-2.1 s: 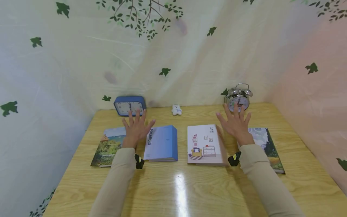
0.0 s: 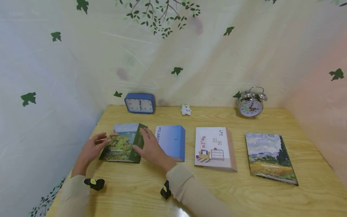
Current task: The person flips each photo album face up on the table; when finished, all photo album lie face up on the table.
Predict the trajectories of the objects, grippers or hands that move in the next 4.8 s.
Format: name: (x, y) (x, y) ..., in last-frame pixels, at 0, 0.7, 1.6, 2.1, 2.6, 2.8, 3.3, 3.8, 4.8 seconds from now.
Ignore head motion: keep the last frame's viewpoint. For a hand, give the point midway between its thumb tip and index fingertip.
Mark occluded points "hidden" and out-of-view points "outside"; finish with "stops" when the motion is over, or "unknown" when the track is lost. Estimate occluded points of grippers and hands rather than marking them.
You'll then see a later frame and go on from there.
green photo album with coastal painting cover: (124, 143) (125, 142) (127, 141) (130, 138) (132, 136) (130, 135) (125, 134) (119, 135) (118, 139)
left hand: (109, 136) (115, 139) (119, 139) (125, 138) (125, 135) (124, 131) (119, 127) (113, 125) (107, 135)
right hand: (138, 136) (133, 146) (132, 143) (134, 137) (140, 131) (137, 129) (129, 129) (123, 133) (126, 144)

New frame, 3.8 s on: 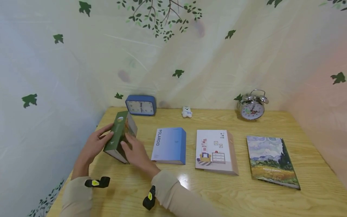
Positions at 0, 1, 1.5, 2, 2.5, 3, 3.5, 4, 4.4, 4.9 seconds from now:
green photo album with coastal painting cover: (120, 137) (119, 141) (117, 144) stops
blue Polaroid photo album: (169, 145) (169, 145) (169, 145) (169, 145) (169, 145) (169, 145) (169, 145) (170, 145) (171, 144) (176, 141)
left hand: (114, 127) (107, 137) (104, 140) (101, 139) (100, 130) (128, 128) (152, 140) (161, 143) (163, 147) (172, 140)
right hand: (124, 135) (127, 146) (125, 150) (125, 149) (137, 135) (166, 126) (178, 138) (181, 140) (182, 139) (184, 134)

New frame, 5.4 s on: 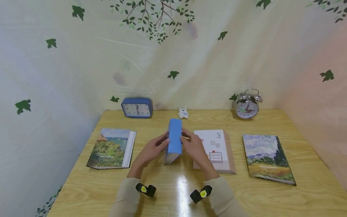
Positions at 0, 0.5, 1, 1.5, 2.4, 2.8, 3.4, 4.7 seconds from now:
blue Polaroid photo album: (174, 140) (162, 140) (155, 140) (156, 145) stops
left hand: (169, 135) (158, 131) (151, 131) (146, 139) (142, 138) (149, 133) (176, 141) (203, 156)
right hand: (181, 131) (167, 130) (160, 136) (161, 141) (161, 143) (174, 138) (211, 136) (228, 148)

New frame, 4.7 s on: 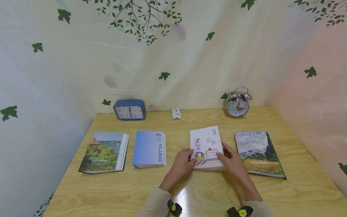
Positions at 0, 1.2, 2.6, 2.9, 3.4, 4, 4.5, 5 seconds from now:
pale pink photo album with room illustration: (208, 148) (215, 141) (194, 142) (194, 144) (195, 146) stops
left hand: (196, 155) (208, 140) (188, 136) (185, 140) (184, 145) (180, 146) (177, 134) (202, 137)
right hand: (220, 146) (222, 135) (200, 144) (201, 145) (200, 146) (197, 148) (211, 142) (247, 142)

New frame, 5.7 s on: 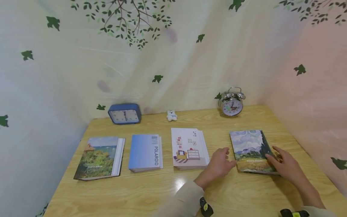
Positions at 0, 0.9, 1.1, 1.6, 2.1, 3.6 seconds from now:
photo album with wheat field and cypress cover: (254, 152) (254, 150) (255, 149) (256, 142) (255, 140) (232, 143)
left hand: (233, 154) (242, 158) (245, 159) (252, 153) (251, 142) (226, 139)
right hand: (269, 149) (271, 147) (272, 144) (270, 139) (268, 134) (239, 144)

